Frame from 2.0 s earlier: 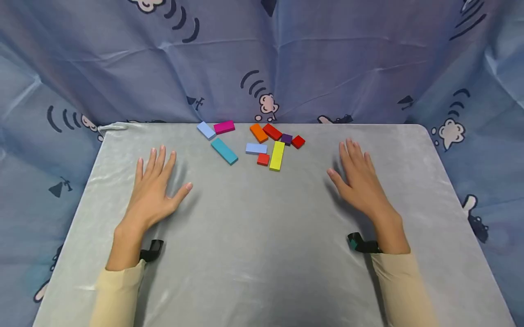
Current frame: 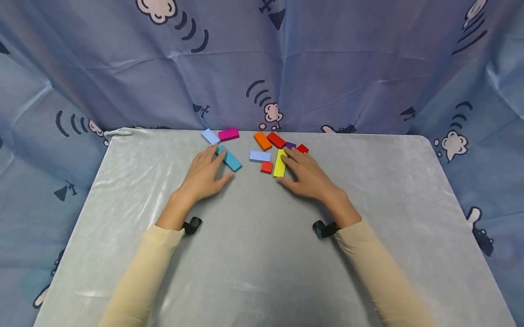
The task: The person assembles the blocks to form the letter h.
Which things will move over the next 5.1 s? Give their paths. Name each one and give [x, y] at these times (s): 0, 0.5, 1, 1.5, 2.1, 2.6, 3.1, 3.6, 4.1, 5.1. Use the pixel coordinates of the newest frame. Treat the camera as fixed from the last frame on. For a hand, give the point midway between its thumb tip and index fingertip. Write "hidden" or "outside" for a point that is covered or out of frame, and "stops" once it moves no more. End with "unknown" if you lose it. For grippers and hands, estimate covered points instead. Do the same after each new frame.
long teal block: [229, 159] [228, 161] [228, 164] [226, 169] [226, 174] [223, 193] [229, 227] [240, 249] [240, 257] [240, 257]
left hand: [238, 161] [239, 164] [240, 165] [238, 168] [239, 173] [234, 193] [242, 225] [254, 249] [254, 256] [255, 259]

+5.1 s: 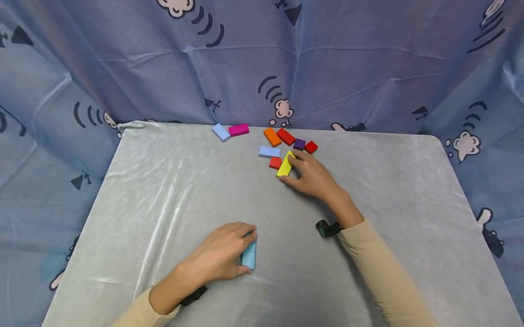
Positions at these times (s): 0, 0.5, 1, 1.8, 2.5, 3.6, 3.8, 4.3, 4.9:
long yellow block: [286, 164] [286, 164] [286, 169] [266, 190] [255, 204] [253, 210] stops
left hand: [264, 252] [262, 252] [260, 253] [259, 253] [258, 255] [258, 254] [258, 253] [258, 253] [264, 238]
right hand: [293, 168] [293, 168] [292, 171] [273, 192] [262, 208] [260, 212] [260, 212] [261, 212] [269, 199]

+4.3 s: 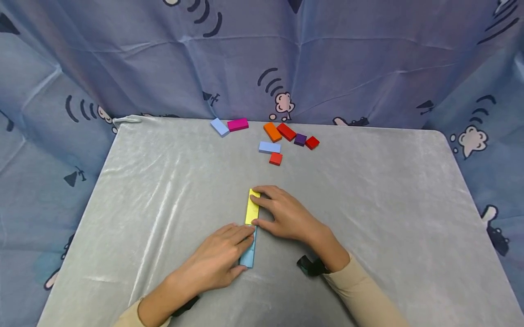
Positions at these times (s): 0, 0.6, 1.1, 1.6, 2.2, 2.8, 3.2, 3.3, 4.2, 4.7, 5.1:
left hand: [258, 252] [264, 236] [267, 231] stops
right hand: [261, 209] [270, 196] [280, 188] [284, 184] [286, 182] [288, 164] [284, 157] [283, 155] [267, 149] [266, 150] [268, 154]

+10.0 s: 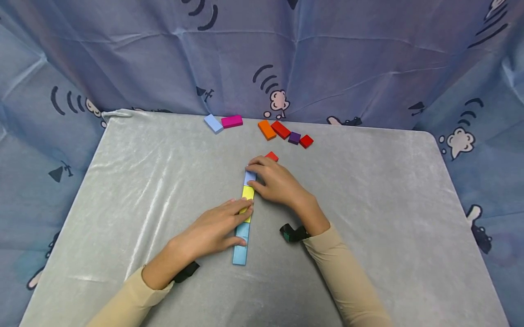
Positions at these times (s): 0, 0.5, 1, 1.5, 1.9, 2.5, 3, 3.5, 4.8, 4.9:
right hand: [256, 176] [256, 176] [256, 176] [256, 176] [256, 177] [255, 175] [255, 175] [256, 175] [237, 150] [235, 146]

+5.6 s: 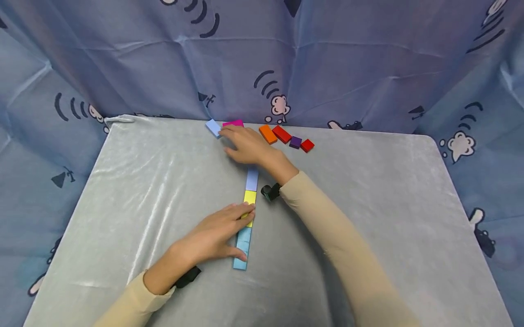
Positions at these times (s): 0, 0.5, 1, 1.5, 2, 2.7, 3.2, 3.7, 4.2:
light blue block: [214, 128] [213, 130] [212, 132] [210, 134] [212, 140] [223, 150] [235, 157] [247, 157] [256, 157]
right hand: [230, 141] [220, 134] [218, 135] [218, 139] [218, 141] [228, 152] [239, 158] [252, 158] [261, 160]

